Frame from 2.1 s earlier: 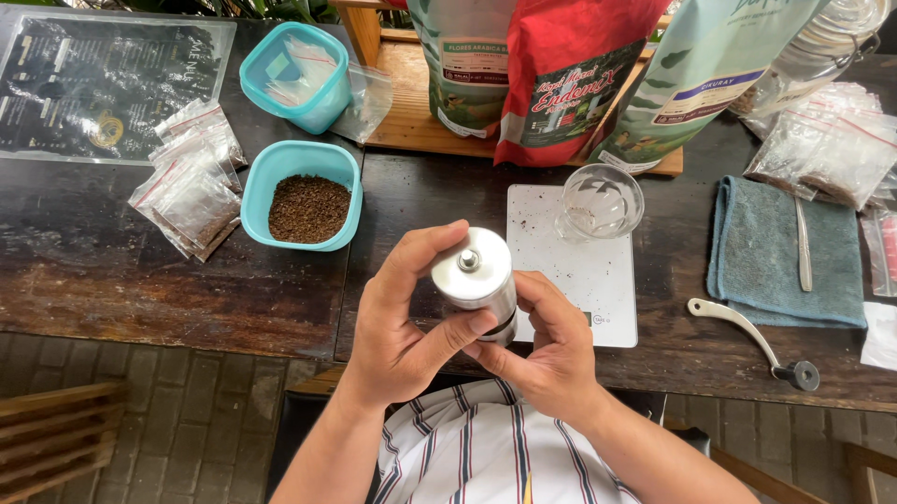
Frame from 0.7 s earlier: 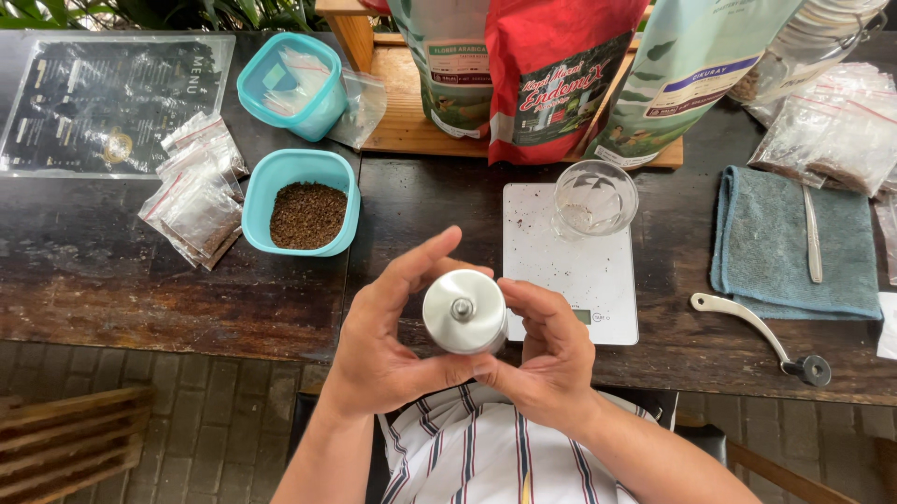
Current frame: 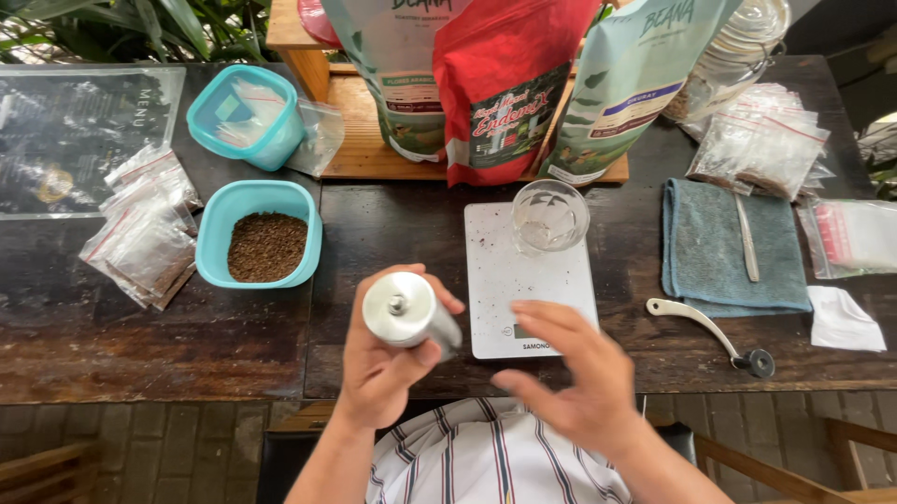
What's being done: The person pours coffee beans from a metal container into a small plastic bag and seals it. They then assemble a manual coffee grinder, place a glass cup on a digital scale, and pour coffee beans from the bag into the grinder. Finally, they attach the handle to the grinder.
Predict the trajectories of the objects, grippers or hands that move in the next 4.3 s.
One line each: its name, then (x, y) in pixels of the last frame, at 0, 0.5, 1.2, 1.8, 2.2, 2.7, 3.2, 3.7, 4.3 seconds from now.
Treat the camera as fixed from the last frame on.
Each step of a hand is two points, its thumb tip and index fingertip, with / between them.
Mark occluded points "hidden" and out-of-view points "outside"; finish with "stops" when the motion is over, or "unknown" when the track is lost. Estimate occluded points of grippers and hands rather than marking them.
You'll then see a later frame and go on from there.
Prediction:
steel manual coffee grinder: (409, 316) (397, 316) (411, 299) (395, 284) (393, 269) (398, 268) (393, 270) stops
metal crank handle with black knob: (712, 328) (696, 321) (672, 316) (458, 278) (344, 264) (340, 244) (347, 229) (344, 237) (331, 211)
left hand: (433, 346)/(418, 276) (420, 332)/(421, 303) (431, 313)/(421, 284) (412, 295)/(398, 256) (409, 280)/(396, 247) (411, 279)/(399, 257) (390, 271)/(397, 250) (391, 268)/(395, 247) (385, 273)/(361, 234)
right hand: (496, 381)/(520, 321) (693, 330)/(703, 308) (692, 333)/(693, 321) (474, 262)/(483, 286) (358, 240)/(401, 244) (347, 269)/(366, 246) (354, 262)/(366, 237) (351, 266)/(362, 233) (340, 265)/(326, 167)

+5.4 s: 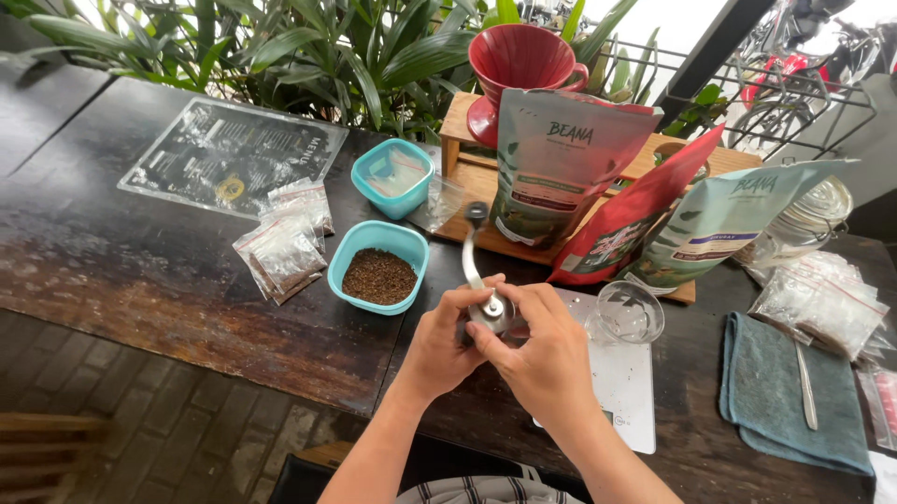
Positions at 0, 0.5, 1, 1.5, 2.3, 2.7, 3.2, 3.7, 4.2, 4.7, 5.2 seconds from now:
small clear zip bag of coffee: (278, 256) (278, 256) (278, 256) (278, 256) (278, 256) (278, 256) (266, 244) (277, 247) (251, 257) (337, 414) (567, 395)
left hand: (499, 332)/(487, 297) (497, 326)/(495, 279) (495, 387)/(447, 359) (551, 421)/(536, 392) (433, 365)/(472, 330) (275, 364)/(279, 336) (276, 255)/(241, 242) (282, 258)/(255, 242) (252, 256)/(251, 255) (331, 417)/(343, 401) (549, 392)/(555, 384)
right hand: (476, 326)/(490, 289) (475, 321)/(498, 280) (518, 364)/(559, 324) (628, 213)/(645, 155) (408, 430)/(395, 371) (301, 470)/(280, 394) (294, 243)/(280, 221) (296, 254)/(292, 232) (276, 263)/(277, 264) (365, 402)/(355, 386) (597, 398)/(598, 389)

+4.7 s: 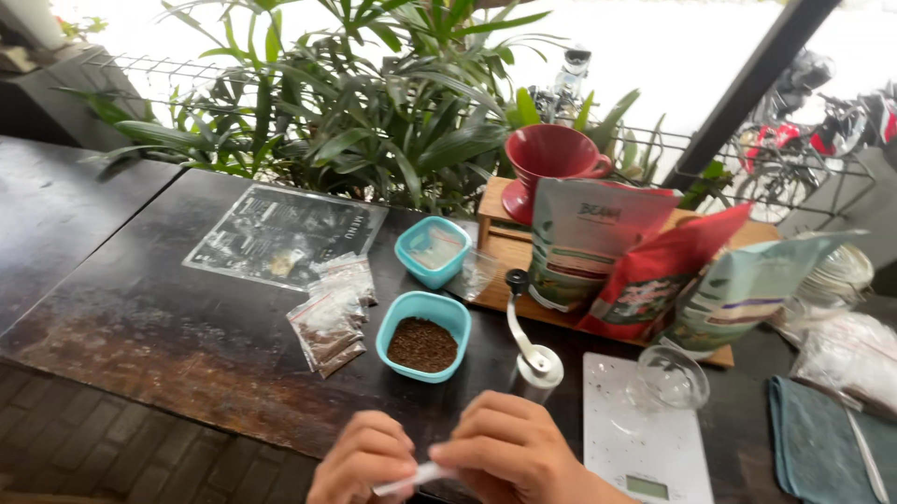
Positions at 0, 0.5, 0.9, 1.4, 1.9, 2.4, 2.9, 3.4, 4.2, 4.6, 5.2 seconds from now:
small clear zip bag of coffee: (413, 479) (625, 459) (685, 416) (693, 438) (741, 435) (753, 424) (758, 425) (747, 438) (709, 438) (701, 446) (684, 441)
white digital scale: (643, 431) (643, 431) (643, 431) (643, 431) (644, 435) (648, 447) (662, 465) stops
left hand: (409, 481)/(414, 466) (613, 455)/(617, 448) (665, 408)/(665, 401) (674, 426)/(661, 400) (715, 490)/(632, 391) outside/(633, 407) (684, 433)/(622, 347) (727, 483)/(692, 405) (708, 418)/(706, 417) (708, 431)/(702, 424) (705, 437)/(680, 422)
right hand: (448, 464)/(434, 449) (660, 462)/(660, 452) (722, 421)/(729, 420) (721, 428)/(738, 440) (780, 434)/(786, 435) (798, 435)/(801, 432) (798, 437)/(808, 431) (787, 452)/(797, 444) (725, 435)/(736, 435) (716, 439)/(724, 430) (737, 450)/(736, 434)

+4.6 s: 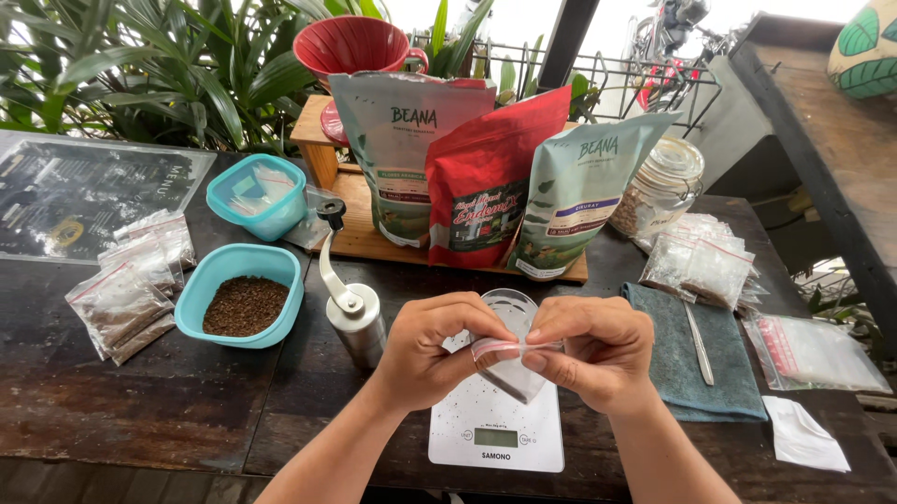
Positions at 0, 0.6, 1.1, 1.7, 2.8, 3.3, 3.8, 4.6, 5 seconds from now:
small clear zip bag of coffee: (514, 367) (495, 366) (505, 361) (505, 388) (492, 374) (493, 372) (500, 487) (515, 454) (501, 413)
left hand: (513, 349)/(508, 343) (512, 356)/(491, 344) (513, 361)/(511, 346) (516, 409)/(536, 340) (518, 421)/(536, 331) (509, 374)/(521, 343) (506, 446)/(520, 440) (530, 494)/(512, 421) (517, 431)/(535, 366)
right hand: (522, 357)/(530, 345) (532, 364)/(531, 347) (548, 366)/(531, 347) (547, 373)/(532, 360) (538, 389)/(528, 383) (536, 382)/(527, 368) (544, 469)/(524, 451) (550, 462)/(530, 450) (548, 444)/(528, 426)

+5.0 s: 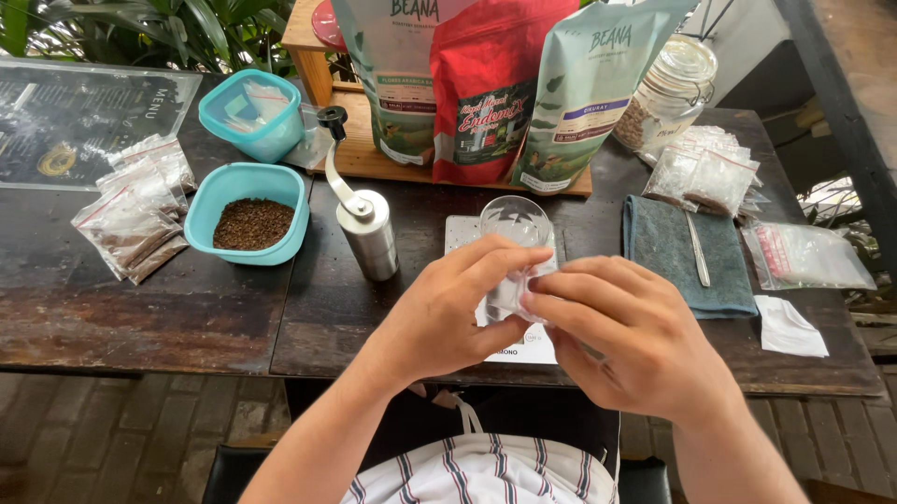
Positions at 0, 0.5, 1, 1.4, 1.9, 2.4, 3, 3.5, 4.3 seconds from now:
small clear zip bag of coffee: (513, 294) (551, 301) (557, 305) (568, 298) (574, 212) (527, 225) (515, 226) (530, 202) (535, 209)
left hand: (527, 312)/(546, 249) (550, 323)/(555, 243) (568, 321)/(562, 255) (580, 317)/(577, 250) (527, 256)/(511, 185) (523, 218)/(520, 175) (511, 217)/(512, 206) (504, 213)/(505, 211) (505, 212)/(504, 212)
right hand: (558, 317)/(539, 301) (546, 337)/(547, 279) (545, 336)/(544, 298) (566, 322)/(566, 277) (585, 236)/(597, 216) (558, 213)/(544, 212) (556, 201)/(530, 208) (571, 203)/(581, 169) (591, 191)/(588, 189)

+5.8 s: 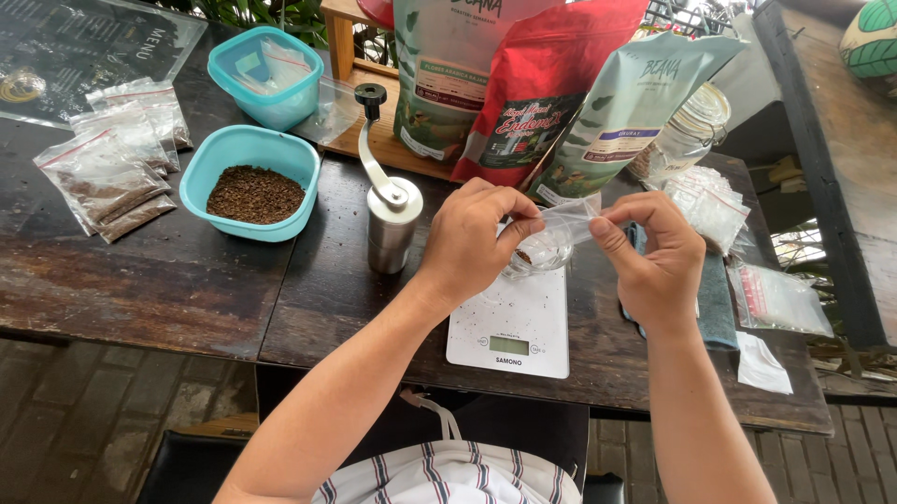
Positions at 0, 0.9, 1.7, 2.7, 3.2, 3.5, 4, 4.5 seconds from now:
left hand: (540, 220)/(533, 218) (548, 222)/(540, 218) (544, 218)/(534, 218) (547, 224)/(537, 222) (548, 226)/(538, 225) (549, 226)/(539, 225) (549, 226)/(535, 226) (553, 218)/(552, 213)
right hand: (591, 218)/(607, 219) (577, 217)/(596, 227) (611, 238)/(685, 177) (564, 239)/(594, 183) (594, 206)/(606, 201) (600, 207)/(620, 189) (588, 230)/(602, 198) (607, 241)/(616, 243)

